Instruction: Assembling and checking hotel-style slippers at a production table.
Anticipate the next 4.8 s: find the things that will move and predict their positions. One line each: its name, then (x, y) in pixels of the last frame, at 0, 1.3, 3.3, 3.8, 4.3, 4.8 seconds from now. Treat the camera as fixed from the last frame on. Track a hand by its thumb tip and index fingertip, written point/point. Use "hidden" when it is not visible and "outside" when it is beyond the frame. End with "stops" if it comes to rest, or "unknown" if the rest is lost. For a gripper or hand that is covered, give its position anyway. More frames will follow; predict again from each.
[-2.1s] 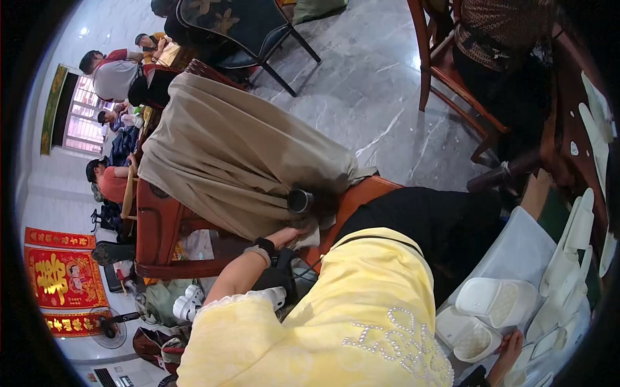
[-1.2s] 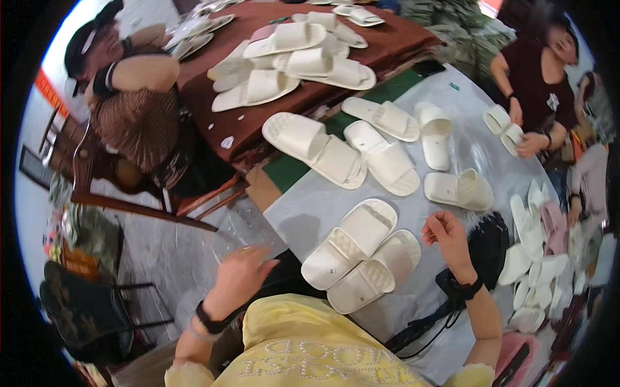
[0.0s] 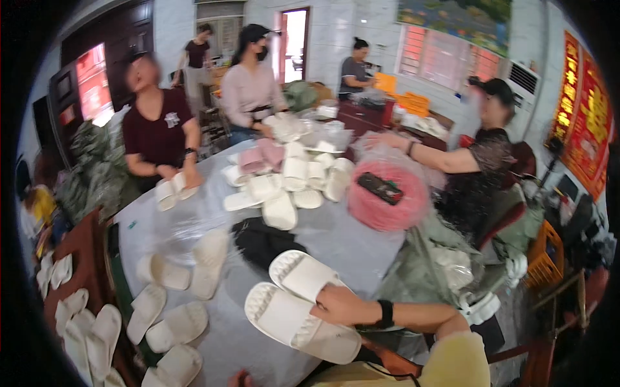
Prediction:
white slipper (left foot): (174, 370) (174, 370) (174, 370) (184, 374) outside (234, 358)
white slipper (right foot): (157, 381) (157, 381) (157, 381) outside (258, 377) (274, 348)
left hand: (250, 379)/(243, 372) (260, 380)/(250, 373) (214, 383)/(193, 377) outside/(170, 381) outside (247, 379)/(216, 374)
right hand: (311, 310)/(318, 303) (489, 320)/(511, 310) (467, 337)/(452, 347) (270, 358)/(238, 337) (291, 375)/(248, 357) (290, 349)/(280, 333)

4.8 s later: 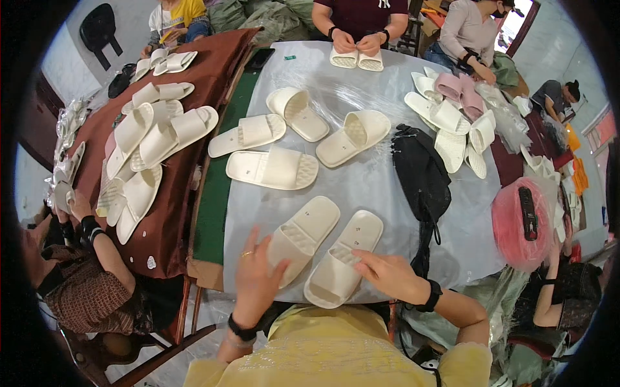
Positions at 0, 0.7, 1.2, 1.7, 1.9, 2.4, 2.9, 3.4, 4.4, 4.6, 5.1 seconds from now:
white slipper (left foot): (300, 240) (300, 260) (324, 266) (290, 233) (299, 236) (310, 254) stops
white slipper (right foot): (343, 259) (329, 222) (352, 239) (313, 217) (320, 223) (349, 238) stops
left hand: (292, 268)/(268, 241) (236, 265)/(217, 244) (290, 257)/(271, 224) (275, 246)/(267, 217) (279, 250)/(273, 222) (267, 260)/(259, 240) (272, 282)/(270, 272) (272, 269)/(273, 262) (391, 232)/(395, 235) (367, 199)/(371, 202) (352, 150)/(357, 154)
right hand: (359, 273)/(362, 250) (317, 249)/(313, 237) (352, 256)/(367, 241) (304, 256)/(310, 252) (302, 265)/(304, 262) (343, 301)/(345, 281) (425, 231)/(424, 221) (401, 157)/(404, 152) (405, 324)/(411, 322) (414, 315)/(419, 312) (447, 328)/(443, 331)

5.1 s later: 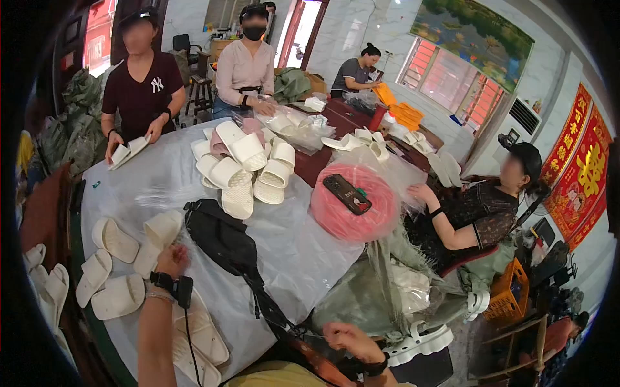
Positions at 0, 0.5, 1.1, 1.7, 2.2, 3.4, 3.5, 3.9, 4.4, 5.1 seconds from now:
white slipper (left foot): (192, 360) (192, 360) (192, 360) (192, 360) (169, 342) (163, 340) (162, 339) (163, 358) (169, 350) (182, 368)
thin clear plastic string: (260, 310) (272, 290) (128, 374) (221, 355) (170, 313) (167, 320) (167, 318) (161, 317) (185, 322) (195, 314)
left hand: (171, 246)/(176, 246) (180, 264)/(188, 262) (124, 375)/(129, 366) (201, 377)/(213, 370) (184, 330)/(190, 328) (179, 330)/(182, 328) (178, 332)/(183, 330) (152, 323)/(141, 308) (166, 319)/(170, 318) (186, 298)/(184, 296)
right hand: (331, 337)/(333, 340) (338, 327)/(339, 327) (248, 379)/(250, 376) (256, 300)/(256, 311) (158, 284)/(162, 288) (153, 310)/(157, 308) (153, 308)/(158, 306) (170, 317)/(171, 314) (202, 329)/(203, 327) (210, 328)/(208, 332)

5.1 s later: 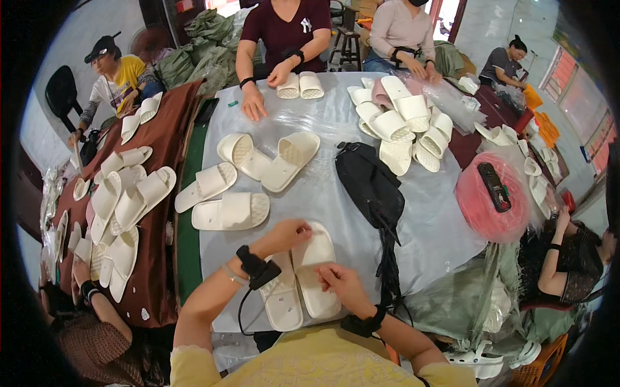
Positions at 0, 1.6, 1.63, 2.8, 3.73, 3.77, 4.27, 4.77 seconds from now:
white slipper (right foot): (316, 269) (342, 275) (342, 275) (337, 276) (302, 282) stops
thin clear plastic string: (313, 252) (328, 279) (327, 279) (318, 277) (279, 240) (279, 239) (291, 238) (292, 263)
left hand: (311, 233)/(307, 231) (324, 271)/(328, 268) (324, 272)/(328, 269) (315, 262)/(314, 266) (291, 235)/(289, 227) (290, 235)/(288, 228) (270, 231)/(265, 222) (281, 266)/(281, 261)
right hand: (323, 270)/(317, 272) (336, 281)/(334, 275) (336, 281)/(334, 275) (327, 280)/(320, 282) (295, 248)/(297, 234) (294, 246)/(296, 233) (310, 230)/(308, 227) (307, 255)/(305, 249)

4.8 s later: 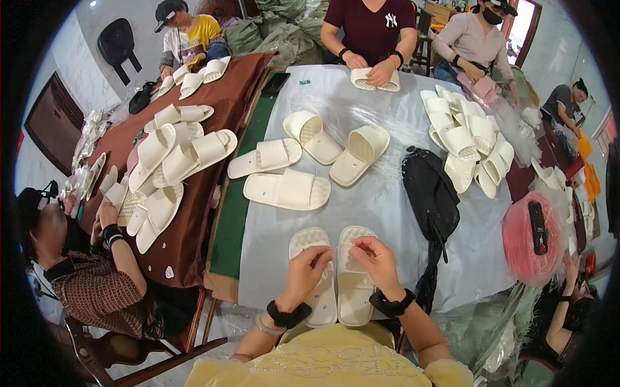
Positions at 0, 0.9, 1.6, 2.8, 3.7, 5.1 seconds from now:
thin clear plastic string: (340, 254) (343, 253) (347, 228) (346, 231) (339, 237) (342, 240)
left hand: (328, 256)/(329, 250) (334, 257)/(333, 255) (328, 234)/(327, 231) (340, 237)/(339, 235) (336, 239)/(335, 238) (339, 243)/(336, 241)
right hand: (356, 250)/(355, 244) (354, 255)/(350, 251) (371, 218)/(368, 214) (356, 229)/(354, 221) (349, 239)/(347, 235) (351, 243)/(350, 237)

